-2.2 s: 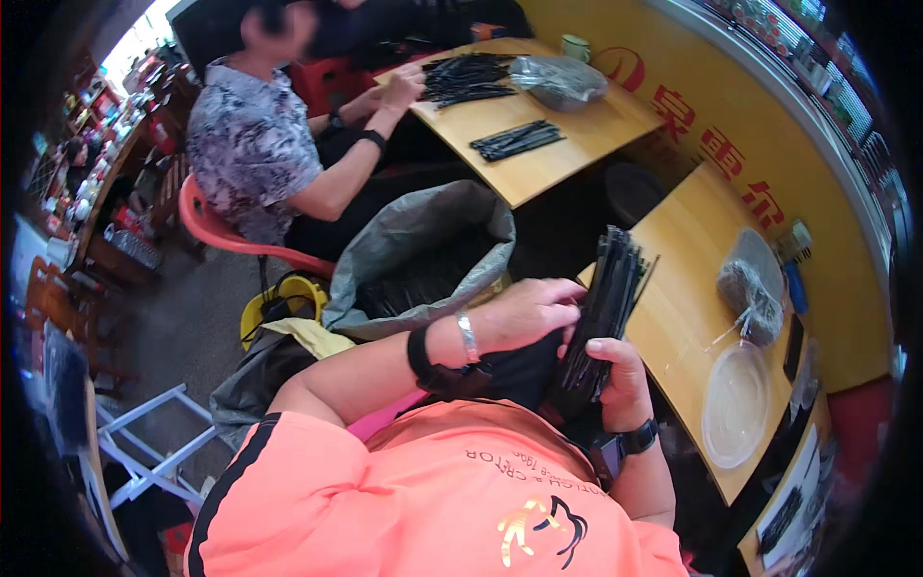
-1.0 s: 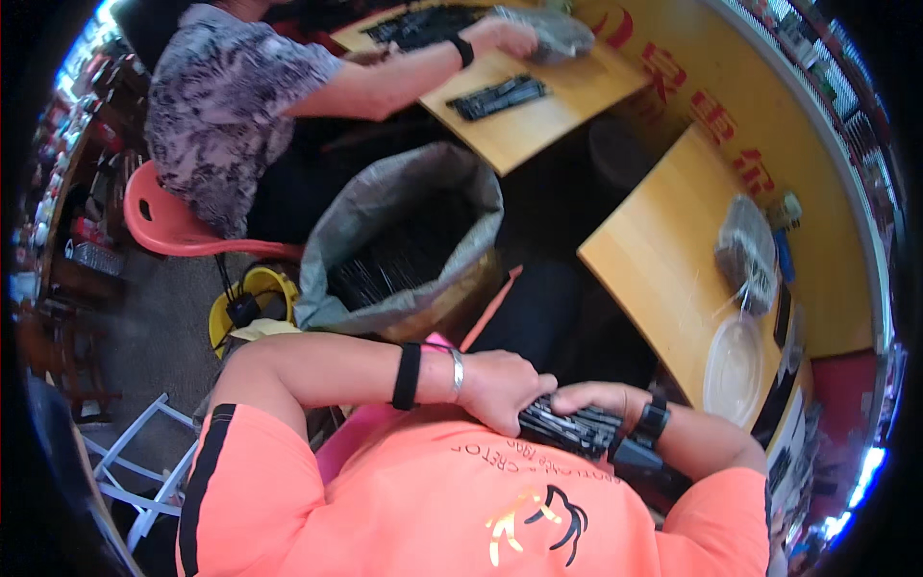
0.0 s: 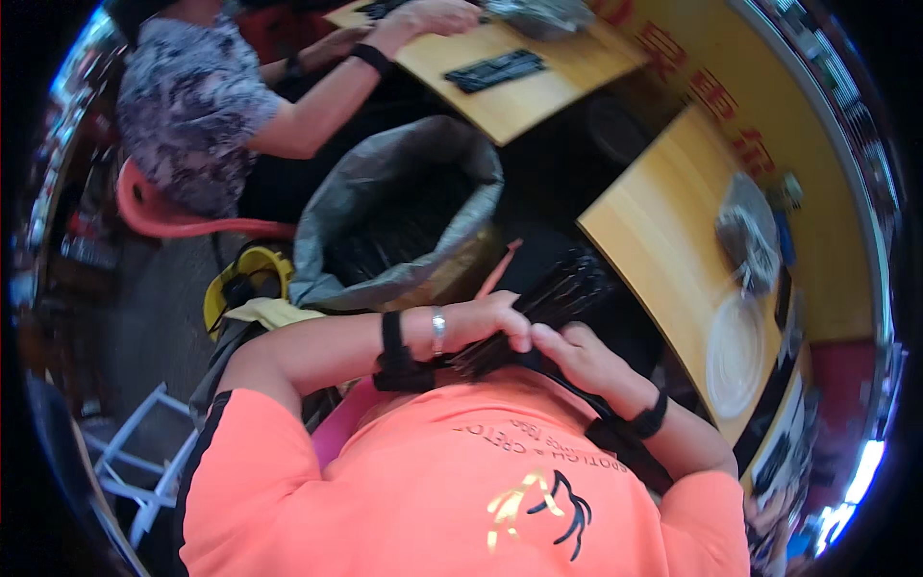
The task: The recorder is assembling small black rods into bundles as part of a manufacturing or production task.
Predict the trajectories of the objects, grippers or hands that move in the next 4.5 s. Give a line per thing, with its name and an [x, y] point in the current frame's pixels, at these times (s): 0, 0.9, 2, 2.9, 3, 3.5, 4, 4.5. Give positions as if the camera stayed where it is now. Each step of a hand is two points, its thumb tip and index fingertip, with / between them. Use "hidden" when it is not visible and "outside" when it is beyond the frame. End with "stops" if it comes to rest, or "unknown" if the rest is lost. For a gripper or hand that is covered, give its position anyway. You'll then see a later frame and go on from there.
bundle of black rods: [531, 313] [408, 195] [439, 246] [417, 234] [416, 235] [411, 231] [415, 230] hidden
left hand: [520, 345]/[545, 334] [426, 209]/[432, 204] [428, 233]/[442, 236] [419, 242]/[432, 257] [411, 244]/[420, 264] [387, 179]/[386, 175] [417, 179]/[413, 185] [408, 165]/[408, 167]
right hand: [536, 331]/[527, 347] [418, 193]/[403, 188] [432, 234]/[441, 237] [417, 262]/[446, 222] [425, 267]/[450, 221] [425, 270]/[444, 227] [420, 272]/[442, 239] [414, 239]/[438, 203]

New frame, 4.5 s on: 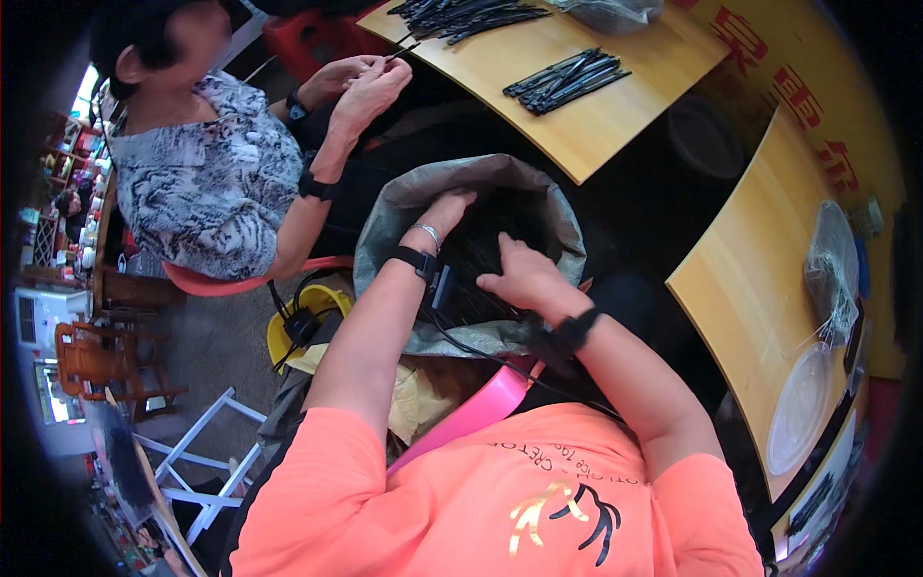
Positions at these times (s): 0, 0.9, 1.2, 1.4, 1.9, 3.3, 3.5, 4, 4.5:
left hand: [476, 193]/[475, 191] [163, 300]/[191, 279] [223, 354]/[240, 351] [286, 378]/[301, 384] [388, 348]/[397, 351] [465, 327]/[471, 331] [466, 334]/[472, 339] [454, 380]/[459, 384] [458, 383]/[464, 387]
right hand: [485, 284]/[510, 238] [577, 313]/[568, 291] [515, 308]/[512, 292] [519, 304]/[519, 292] [553, 320]/[547, 306] [553, 327]/[553, 319] stops

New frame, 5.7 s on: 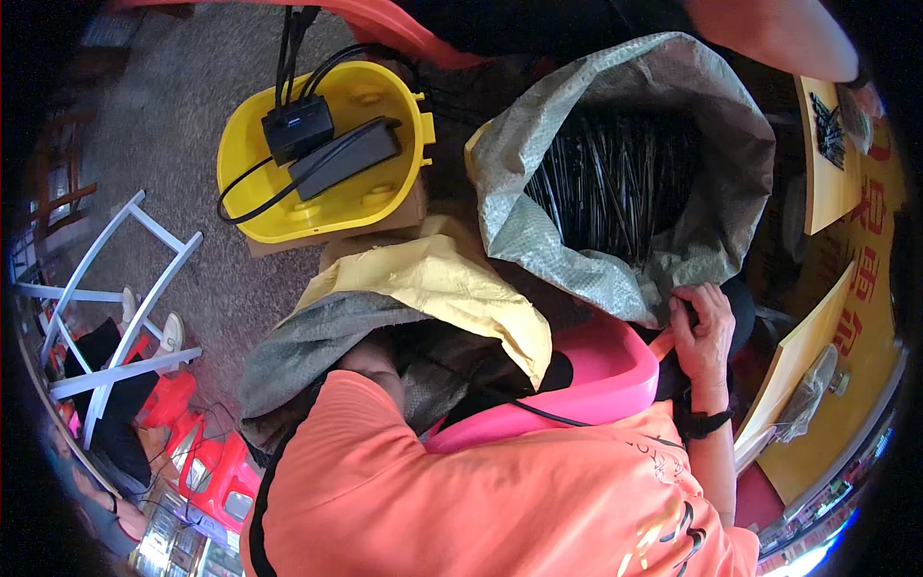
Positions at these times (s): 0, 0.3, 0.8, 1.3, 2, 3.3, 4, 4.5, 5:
bundle of black rods: hidden hidden hidden hidden [342, 322] [135, 383] hidden hidden [842, 449]
left hand: [451, 283]/[451, 289] [447, 288]/[446, 293] [438, 293]/[438, 299] [413, 292]/[413, 299] [354, 306]/[356, 309] [151, 428]/[201, 299] unknown
right hand: [680, 304]/[683, 298] [681, 302]/[684, 300] [681, 300]/[684, 298] [678, 302]/[682, 297] [678, 304]/[683, 298] [573, 449]/[556, 421] [568, 524]/[534, 326] [717, 524]/[746, 437] [790, 466]/[796, 442]

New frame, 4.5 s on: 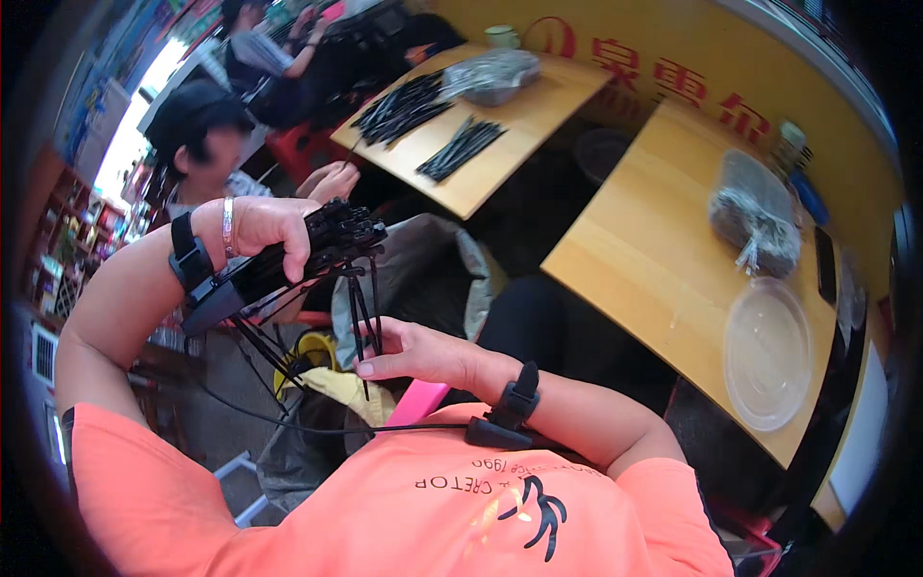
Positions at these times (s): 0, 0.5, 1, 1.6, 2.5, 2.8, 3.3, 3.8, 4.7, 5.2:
bundle of black rods: [296, 252] [639, 183] [738, 203] [754, 210] [629, 218] [612, 243] [621, 235] [654, 202] [607, 249] [608, 272]
left hand: [300, 274]/[348, 251] [621, 201]/[630, 220] [726, 226]/[726, 245] [747, 233]/[748, 249] [638, 216]/[636, 226] [619, 235]/[622, 242] [625, 235]/[627, 238] [660, 235]/[667, 185] [607, 267]/[623, 264] [586, 242]/[590, 212]
right hand: [359, 373]/[350, 335] [582, 296]/[559, 283] [647, 303]/[605, 300] [628, 292]/[582, 254] [616, 267]/[610, 240] [606, 271]/[600, 264] [590, 264]/[598, 250] [616, 247]/[645, 213] [648, 279]/[640, 248] [652, 264]/[636, 249]

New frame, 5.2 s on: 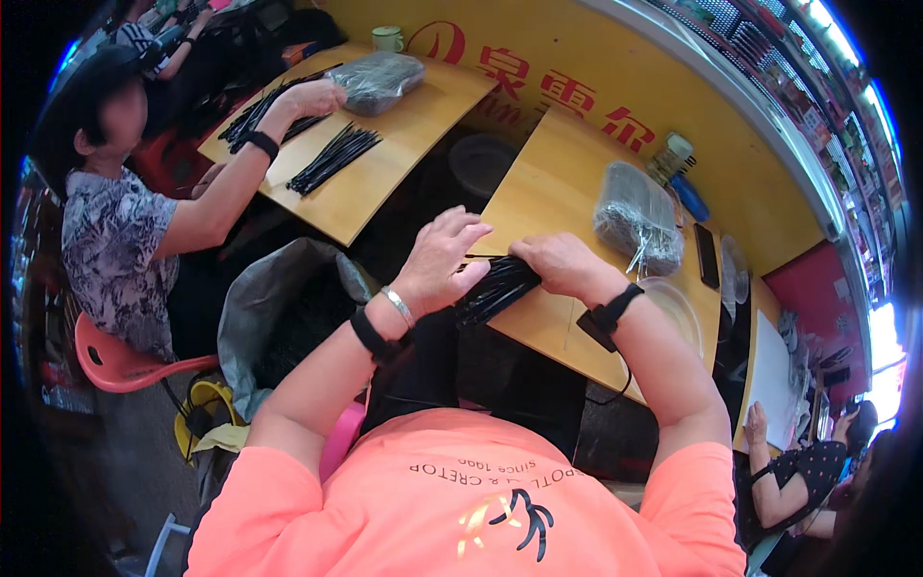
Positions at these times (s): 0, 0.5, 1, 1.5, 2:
bundle of black rods: [499, 284] [523, 272] [537, 265] stops
left hand: [481, 261]/[485, 230] [509, 290]/[498, 247] [511, 277]/[498, 242] [501, 269]/[492, 240] [483, 247]/[470, 221]
right hand: [541, 272]/[524, 260] [544, 231]/[525, 210] [549, 322]/[559, 304] [554, 317]/[560, 295] [569, 319]/[571, 301]

